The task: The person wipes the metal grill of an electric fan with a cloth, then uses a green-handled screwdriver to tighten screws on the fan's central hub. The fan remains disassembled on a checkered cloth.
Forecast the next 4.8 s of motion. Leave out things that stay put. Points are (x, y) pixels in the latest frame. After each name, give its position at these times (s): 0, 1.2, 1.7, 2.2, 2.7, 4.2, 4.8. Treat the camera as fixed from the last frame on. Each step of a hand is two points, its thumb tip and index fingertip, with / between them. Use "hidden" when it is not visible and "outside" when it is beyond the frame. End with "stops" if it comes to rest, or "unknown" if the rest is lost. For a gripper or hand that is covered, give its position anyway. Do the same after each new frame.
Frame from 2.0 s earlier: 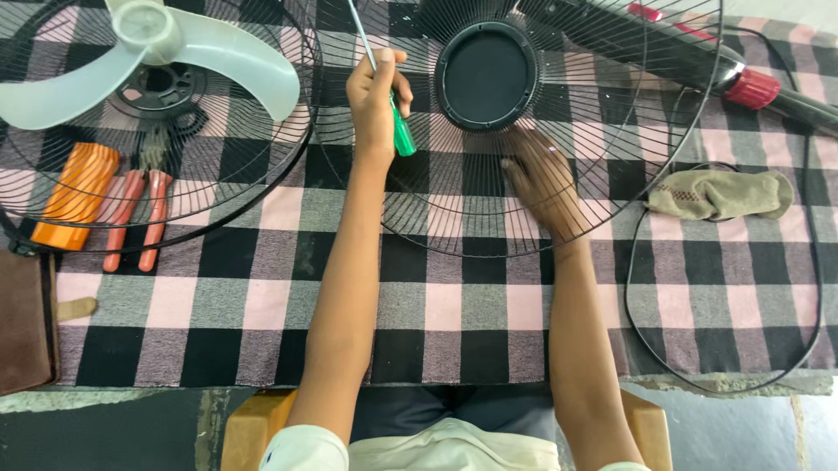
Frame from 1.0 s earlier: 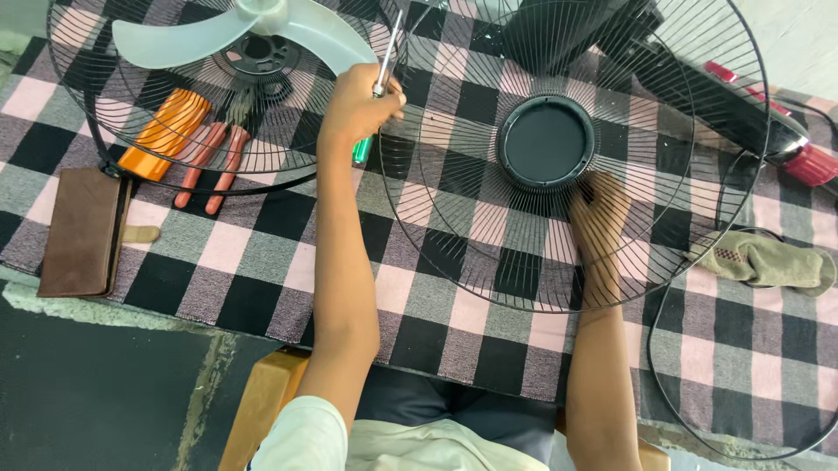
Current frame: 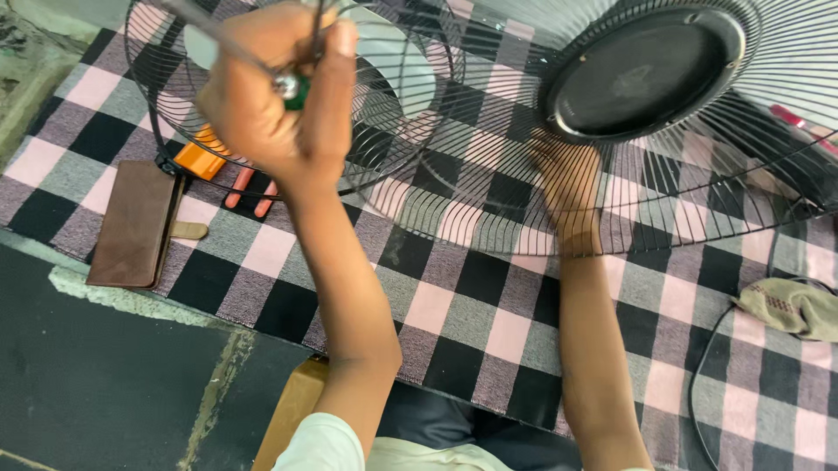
green-handled screwdriver: (285, 86) (491, 77) (576, 141) (562, 172) (706, 174) (795, 151) (791, 138)
black wire fan grill with solid round hub: (642, 75) (667, 110) (637, 100) (646, 104) (642, 94) (628, 146) (623, 147)
left hand: (337, 23)/(316, 23) (521, 39)/(505, 58) (574, 77)/(605, 107) (559, 113)/(597, 137) (621, 210)/(635, 162) (619, 262)/(617, 209) (618, 260)/(619, 210)
right hand: (546, 161)/(564, 140) (786, 228)/(778, 215) (758, 218)/(764, 210) (565, 210)/(589, 188) (670, 193)/(683, 182) outside (834, 141)/outside

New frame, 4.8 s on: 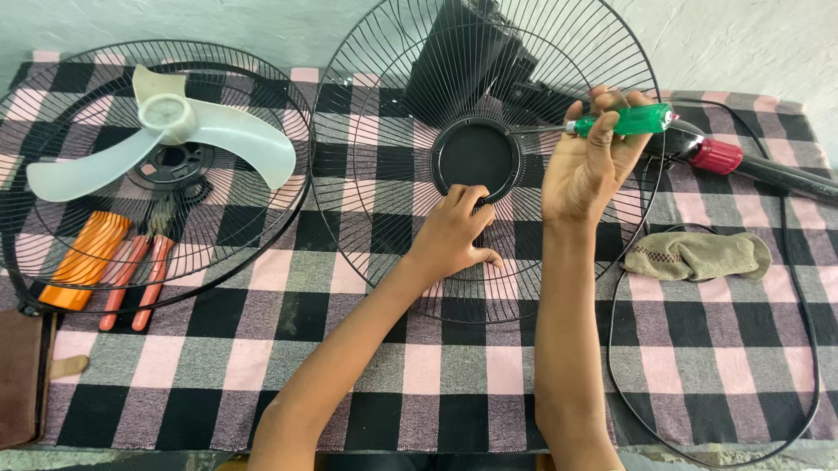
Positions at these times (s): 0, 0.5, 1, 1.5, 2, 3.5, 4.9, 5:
green-handled screwdriver: (583, 126) (582, 124) (585, 128) (580, 128) (575, 128) (568, 109) (576, 149) (570, 151)
black wire fan grill with solid round hub: (475, 160) (479, 157) (480, 159) (481, 158) (478, 159) (500, 220) stops
left hand: (502, 267)/(487, 219) (505, 267)/(487, 220) (505, 269)/(487, 220) (504, 268)/(488, 219) (505, 268)/(488, 220) (562, 128)/(566, 79) (576, 165)/(595, 129) (577, 168)/(588, 131)
right hand: (611, 122)/(636, 102) (605, 123)/(628, 104) (615, 122)/(638, 104) (604, 122)/(625, 106) (599, 123)/(621, 106) (569, 127)/(573, 107) (548, 168)/(557, 154) (551, 169)/(558, 144)

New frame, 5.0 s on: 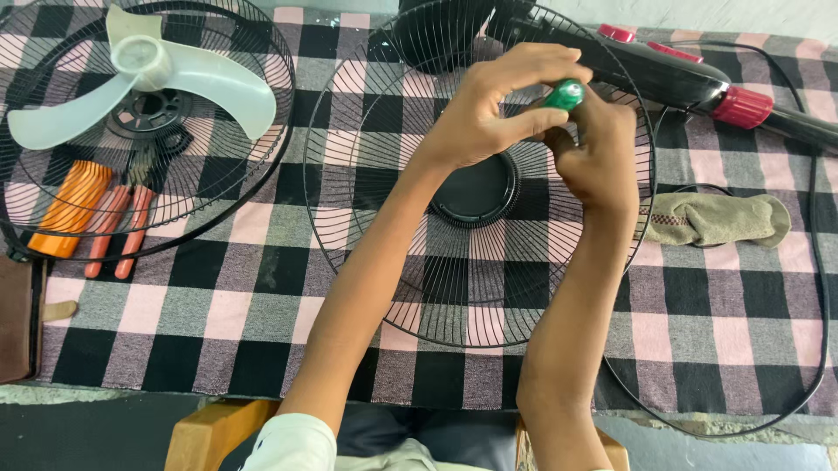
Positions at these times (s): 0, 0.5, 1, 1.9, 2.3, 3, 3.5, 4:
green-handled screwdriver: (558, 102) (539, 101) (536, 99) (540, 92) (553, 103) (553, 127) (550, 116) (508, 116)
left hand: (562, 121)/(577, 77) (572, 109)/(559, 66) (566, 109)/(562, 66) (557, 106)/(547, 73) (585, 121)/(578, 79) (582, 131)/(573, 101) (573, 133)/(571, 106) (563, 116)/(530, 112)
right hand: (539, 123)/(546, 94) (540, 105)/(548, 101) (524, 119)/(540, 66) (524, 123)/(533, 79) (540, 107)/(553, 94) (526, 127)/(533, 118) (521, 132)/(533, 121) (509, 146)/(517, 131)

